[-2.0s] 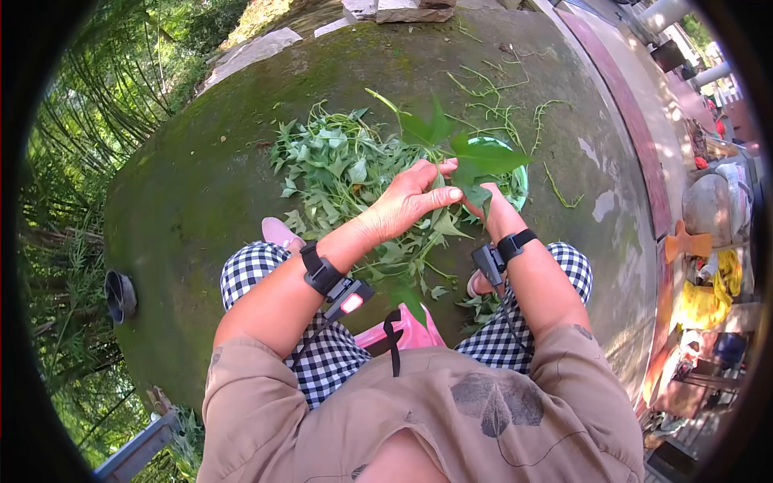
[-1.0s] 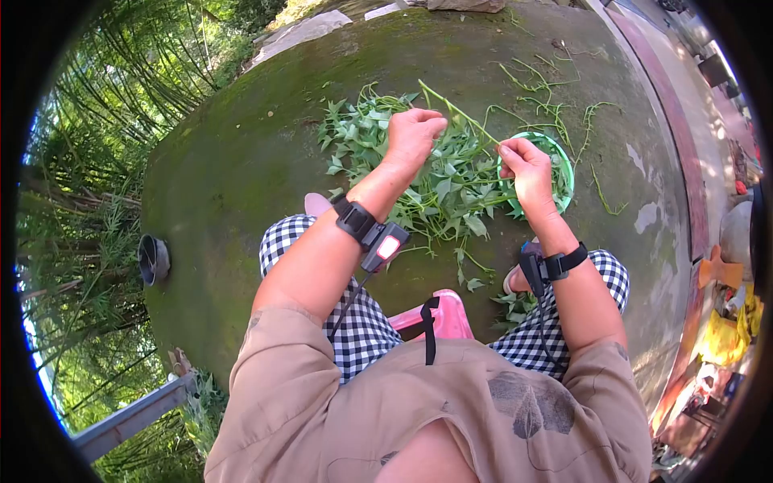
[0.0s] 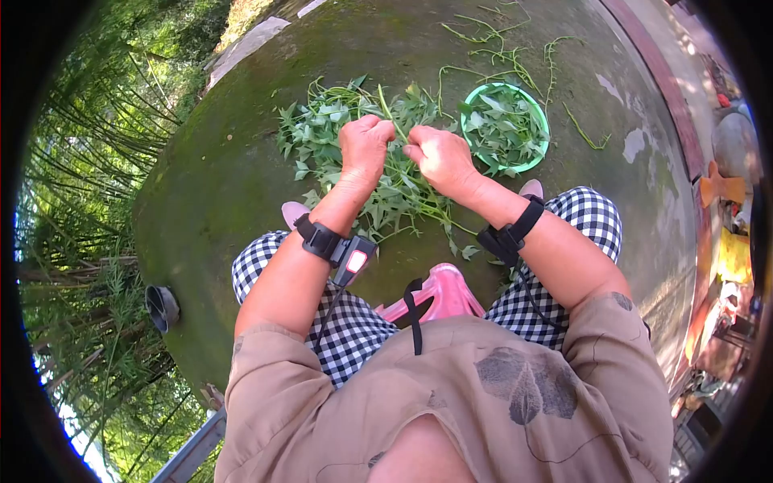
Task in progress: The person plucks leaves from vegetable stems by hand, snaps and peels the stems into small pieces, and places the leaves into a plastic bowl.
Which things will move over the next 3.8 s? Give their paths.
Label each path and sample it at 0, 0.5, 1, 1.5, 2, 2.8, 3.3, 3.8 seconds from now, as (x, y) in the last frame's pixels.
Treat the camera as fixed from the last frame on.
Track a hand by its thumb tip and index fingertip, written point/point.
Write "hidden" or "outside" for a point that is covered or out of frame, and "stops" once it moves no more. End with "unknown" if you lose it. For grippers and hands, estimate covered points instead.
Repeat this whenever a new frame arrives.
long leafy green vine: (408, 145) (414, 149) (413, 188) stops
thin green leaf stalk: hidden (375, 144) (344, 120) (400, 130) (418, 147) (385, 121) (431, 154) (406, 169)
left hand: (383, 128)/(387, 139) (374, 134)/(380, 141) (334, 109)/(342, 114) (372, 128)/(378, 117) (407, 146)/(407, 147) (371, 116)/(381, 114) (429, 150)/(428, 154) (405, 158)/(404, 164)
right hand: (407, 150)/(417, 148) (408, 159)/(419, 155) (433, 140)/(435, 129) (426, 148)/(431, 145) (429, 147)/(430, 144) (454, 156)/(454, 151) (438, 161)/(440, 152) (458, 115)/(458, 114)

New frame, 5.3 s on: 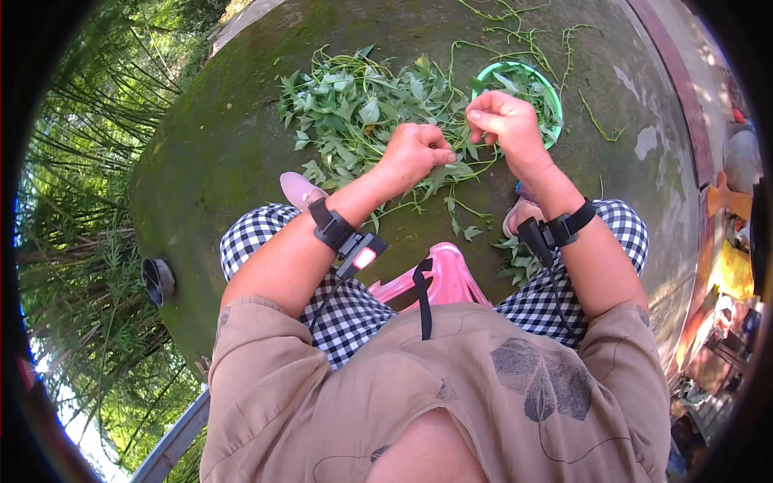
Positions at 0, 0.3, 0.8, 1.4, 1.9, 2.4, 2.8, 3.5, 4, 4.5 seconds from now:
thin green leaf stalk: (459, 151) (452, 160) (448, 143) (450, 139) (414, 160) (424, 145) (470, 118) (453, 126) (444, 134) (442, 142)
pointed green leaf: hidden hidden (442, 182) (453, 187) (522, 113) hidden hidden hidden hidden hidden
left hand: (452, 158)/(444, 153) (450, 159)/(442, 159) (454, 152)/(446, 151) (446, 144)/(442, 141) (419, 139)/(424, 142) (418, 123)/(426, 127) (423, 213)/(433, 188) (447, 133)/(448, 132) (440, 131)/(440, 136) (437, 138)/(437, 144)
right hand: (472, 114)/(469, 115) (539, 87)/(536, 83) (450, 139)/(453, 139) (456, 142)/(457, 145) (557, 89)/(562, 86) (426, 159)/(430, 150) (469, 115)/(472, 119) (458, 113)/(460, 120) (452, 133)/(453, 128) (451, 145)/(449, 140)

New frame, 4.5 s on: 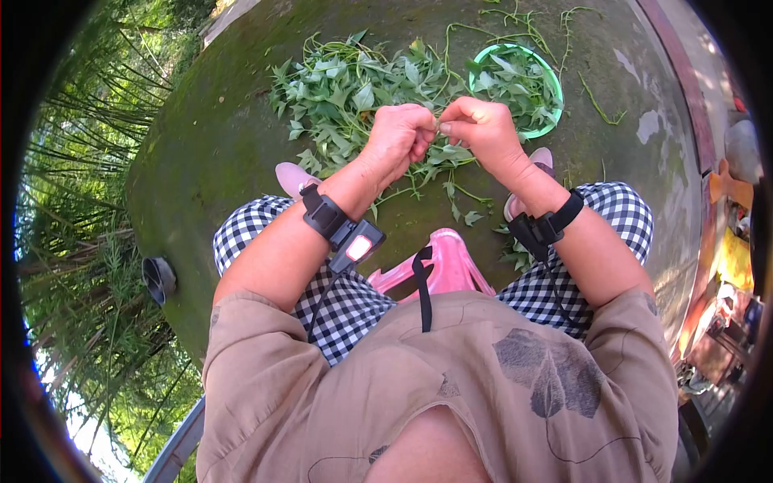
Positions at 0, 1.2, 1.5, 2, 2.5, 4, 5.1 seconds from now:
long leafy green vine: (451, 147) (451, 147) (421, 128) (338, 60) (329, 296) outside (418, 32)
left hand: (432, 122)/(432, 128) (411, 191)/(416, 191) (411, 193)/(409, 192) (430, 164)/(433, 143) (445, 125)/(446, 53) (335, 39)/(347, 47) (358, 36)/(378, 36)
right hand: (447, 129)/(444, 123) (491, 132)/(507, 120) (465, 116)/(471, 108) (573, 59)/(548, 41) (500, 147)/(486, 142) (491, 47)/(490, 47) (422, 69)/(422, 77)

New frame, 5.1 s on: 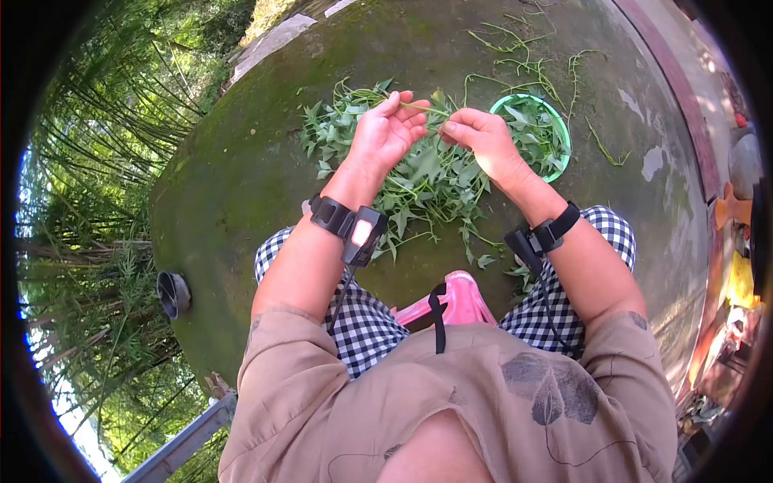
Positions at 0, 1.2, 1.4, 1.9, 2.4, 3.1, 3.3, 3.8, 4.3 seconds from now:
long leafy green vine: (452, 121) (459, 189) stops
thin green leaf stalk: hidden (461, 145) (458, 146) (460, 181) (443, 199) (460, 180) (445, 159) (400, 122) (431, 132)
lobed green leaf: hidden hidden hidden (479, 176) (513, 139) (510, 114) (510, 114) hidden hidden
left hand: (393, 94)/(410, 96) (459, 154)/(453, 151) (456, 154)/(452, 150) (454, 140)/(455, 147) (444, 155)/(445, 161) (451, 141)/(453, 146) (429, 132)/(433, 135) (360, 101)/(364, 103) (423, 115)/(427, 115)
right hand: (446, 128)/(445, 134) (468, 147)/(472, 143) (464, 151)/(467, 149) (466, 141)/(467, 140) (528, 104)/(528, 102) (461, 148)/(462, 143) (461, 153)/(463, 149) (470, 245)/(462, 239) (448, 151)/(453, 140)

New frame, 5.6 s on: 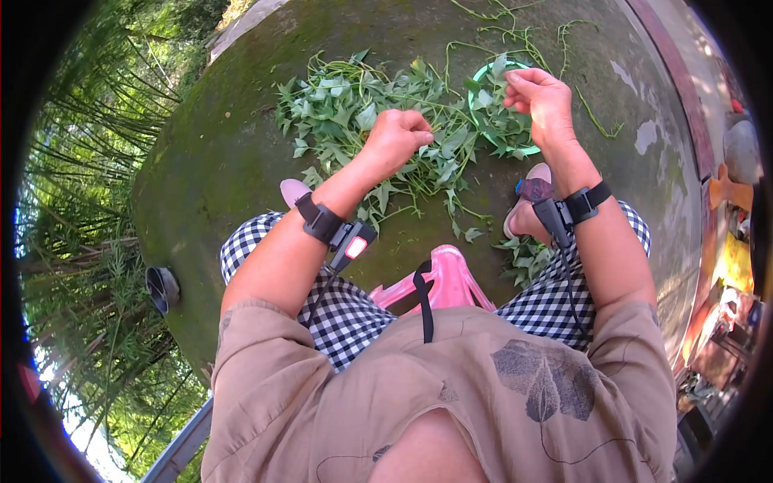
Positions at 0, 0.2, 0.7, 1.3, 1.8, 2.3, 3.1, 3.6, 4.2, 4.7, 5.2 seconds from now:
long leafy green vine: (447, 151) (447, 151) (447, 151) (447, 151) (447, 151) (420, 104) (107, 372) (169, 447) (353, 115) (434, 78) (428, 92)
thin green leaf stalk: (435, 138) (439, 139) (448, 128) (459, 111) hidden hidden hidden hidden hidden hidden hidden
left hand: (430, 137)/(425, 136) (434, 140)/(430, 141) (448, 135)/(449, 134) (444, 119)/(445, 125) (418, 215)/(415, 200) (395, 204)/(392, 204) (311, 81)/(316, 82) (386, 106)/(386, 111) (372, 97)/(378, 90) (407, 75)/(414, 76) (391, 87)/(396, 92)
right hand: (510, 76)/(509, 76) (525, 100)/(532, 91) (450, 120)/(448, 120) (469, 106)/(467, 110) (541, 111)/(544, 113) (456, 120)/(462, 100) (521, 112)/(502, 94) (513, 127)/(491, 115) (453, 95)/(451, 83) (442, 92)/(442, 91) (433, 100)/(439, 103)

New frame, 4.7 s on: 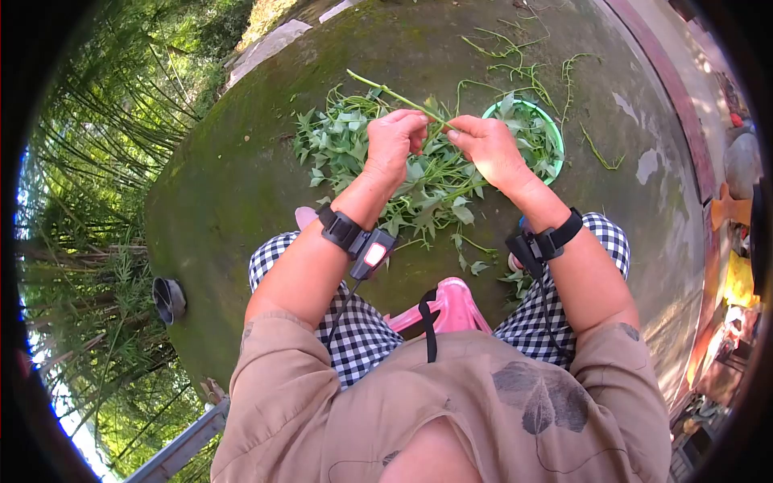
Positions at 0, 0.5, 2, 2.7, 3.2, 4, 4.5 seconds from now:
long leafy green vine: (447, 128) (442, 138) (448, 155) (479, 163) (456, 161) (455, 171) (453, 167)
left hand: (422, 119)/(428, 119) (408, 128)/(412, 133) (420, 146)/(422, 155) (306, 82)/(316, 82) (447, 155)/(450, 157) (449, 171)/(450, 175) (446, 166)/(443, 169)
right hand: (452, 135)/(452, 133) (444, 142)/(449, 145) (450, 162)/(453, 158) (486, 155)/(488, 152) (456, 157)/(464, 153) (456, 180)/(465, 178) (454, 178)/(465, 179)

